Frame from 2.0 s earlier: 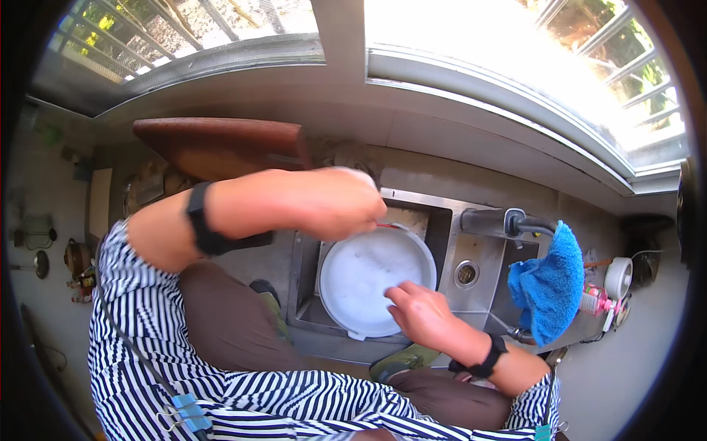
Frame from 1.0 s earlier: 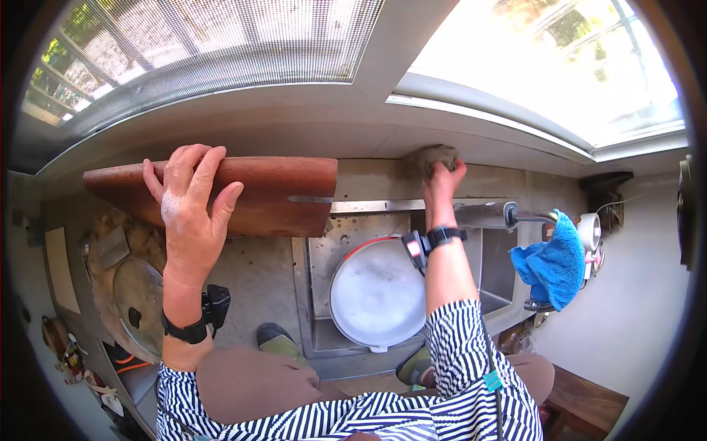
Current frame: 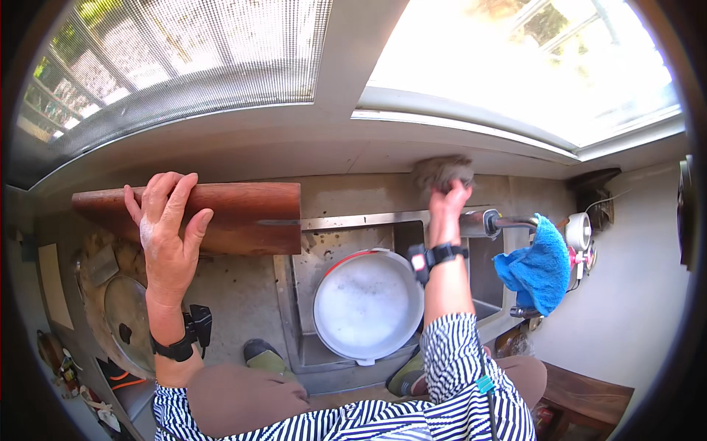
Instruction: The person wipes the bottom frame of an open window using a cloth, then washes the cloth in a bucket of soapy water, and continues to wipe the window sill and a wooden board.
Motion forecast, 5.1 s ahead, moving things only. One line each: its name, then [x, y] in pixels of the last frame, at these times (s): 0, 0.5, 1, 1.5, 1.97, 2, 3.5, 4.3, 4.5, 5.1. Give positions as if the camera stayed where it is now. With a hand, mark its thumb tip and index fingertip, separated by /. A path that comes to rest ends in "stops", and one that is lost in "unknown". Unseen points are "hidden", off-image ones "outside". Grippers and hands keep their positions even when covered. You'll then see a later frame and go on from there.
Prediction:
gray cleaning cloth: [441, 173] [306, 175] [452, 176] [339, 187] [353, 177] [352, 171] [353, 303] [344, 310] [349, 314] [375, 354]
left hand: [206, 211]/[191, 180] [201, 211]/[187, 180] [207, 209]/[192, 177] [182, 222]/[168, 183] [180, 222]/[168, 182] [180, 222]/[170, 182] [160, 232]/[165, 215] [230, 278]/[239, 269] [287, 302]/[296, 285] [365, 349]/[380, 318]
right hand: [446, 178]/[458, 170] [311, 185]/[330, 160] [452, 175]/[464, 170] [333, 211]/[343, 188] [368, 180]/[373, 165] [363, 175]/[368, 161] [364, 296]/[356, 291] [379, 321]/[367, 314] [349, 304]/[342, 297] [440, 348]/[435, 338]

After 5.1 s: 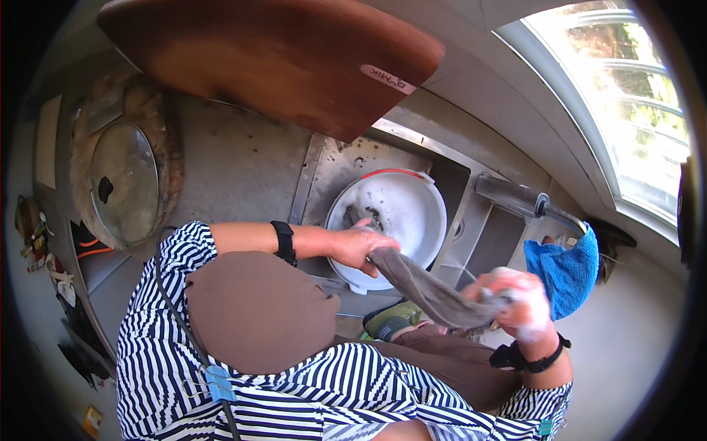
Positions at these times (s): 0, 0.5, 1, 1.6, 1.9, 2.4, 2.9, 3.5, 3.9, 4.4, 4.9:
gray cleaning cloth: [425, 290] [372, 210] [384, 223] [401, 235] [407, 248] [378, 191] [404, 187] [376, 215] [372, 206] [369, 215] [394, 209]
left hand: [371, 276]/[399, 249] [361, 222]/[378, 207] [375, 221]/[391, 201] [359, 218]/[375, 178] [382, 254]/[403, 205] [373, 185]/[381, 168] [394, 184]/[395, 177] [396, 200]/[395, 188] [382, 189]/[376, 181] [379, 198]/[374, 188] [385, 211]/[393, 187]
right hand: [485, 309]/[481, 295] [384, 232]/[379, 229] [376, 208]/[360, 207] [417, 238]/[394, 223] [422, 246]/[395, 233] [394, 195]/[396, 169] [397, 205]/[386, 195] [362, 229]/[362, 224] [349, 219]/[354, 215] [352, 229]/[360, 215] [414, 217]/[404, 212]

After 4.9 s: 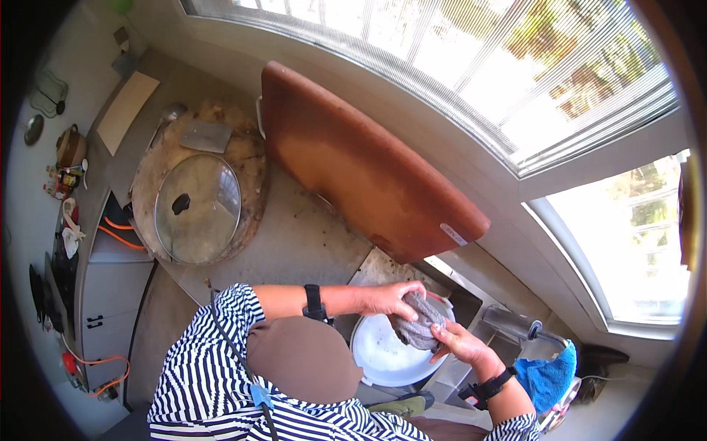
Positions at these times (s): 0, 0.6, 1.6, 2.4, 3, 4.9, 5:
gray cleaning cloth: [421, 320] [442, 315] [263, 67] [391, 145] [539, 254] [454, 275] [454, 274]
left hand: [415, 319]/[424, 304] [392, 266]/[409, 249] [276, 82]/[280, 88] [256, 72]/[276, 89] [254, 75]/[272, 89] [248, 76]/[268, 93] [246, 77]/[267, 93]
right hand: [436, 328]/[425, 324] [453, 329]/[461, 297] [265, 89]/[277, 55] [402, 187]/[406, 146] [531, 286]/[542, 255] [444, 262]/[458, 233] [444, 261]/[457, 232]

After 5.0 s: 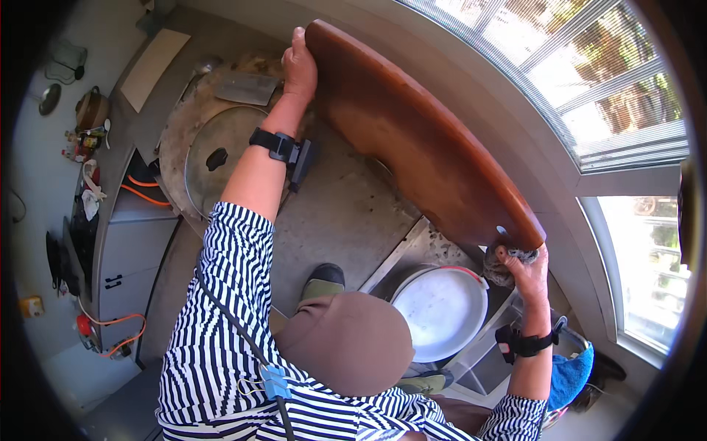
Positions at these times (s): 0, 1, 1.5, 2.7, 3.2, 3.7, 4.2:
gray cleaning cloth: [505, 265] [479, 304] [508, 175] [399, 86] [359, 43] [436, 106] [457, 130]
reddish-brown wooden cutting board: [418, 143] [369, 214] [368, 223] [307, 164] [307, 151] [301, 153] [299, 150]
left hand: [295, 26]/[316, 45] [236, 101]/[276, 121] [264, 118]/[290, 137] [262, 117]/[294, 132] [261, 110]/[290, 126] [257, 118]/[290, 133] [262, 116]/[293, 131]
right hand: [499, 251]/[513, 221] [462, 332]/[480, 300] [500, 202]/[490, 183] [393, 103]/[382, 94] [361, 64]/[352, 53] [423, 126]/[420, 116] [440, 143]/[432, 129]

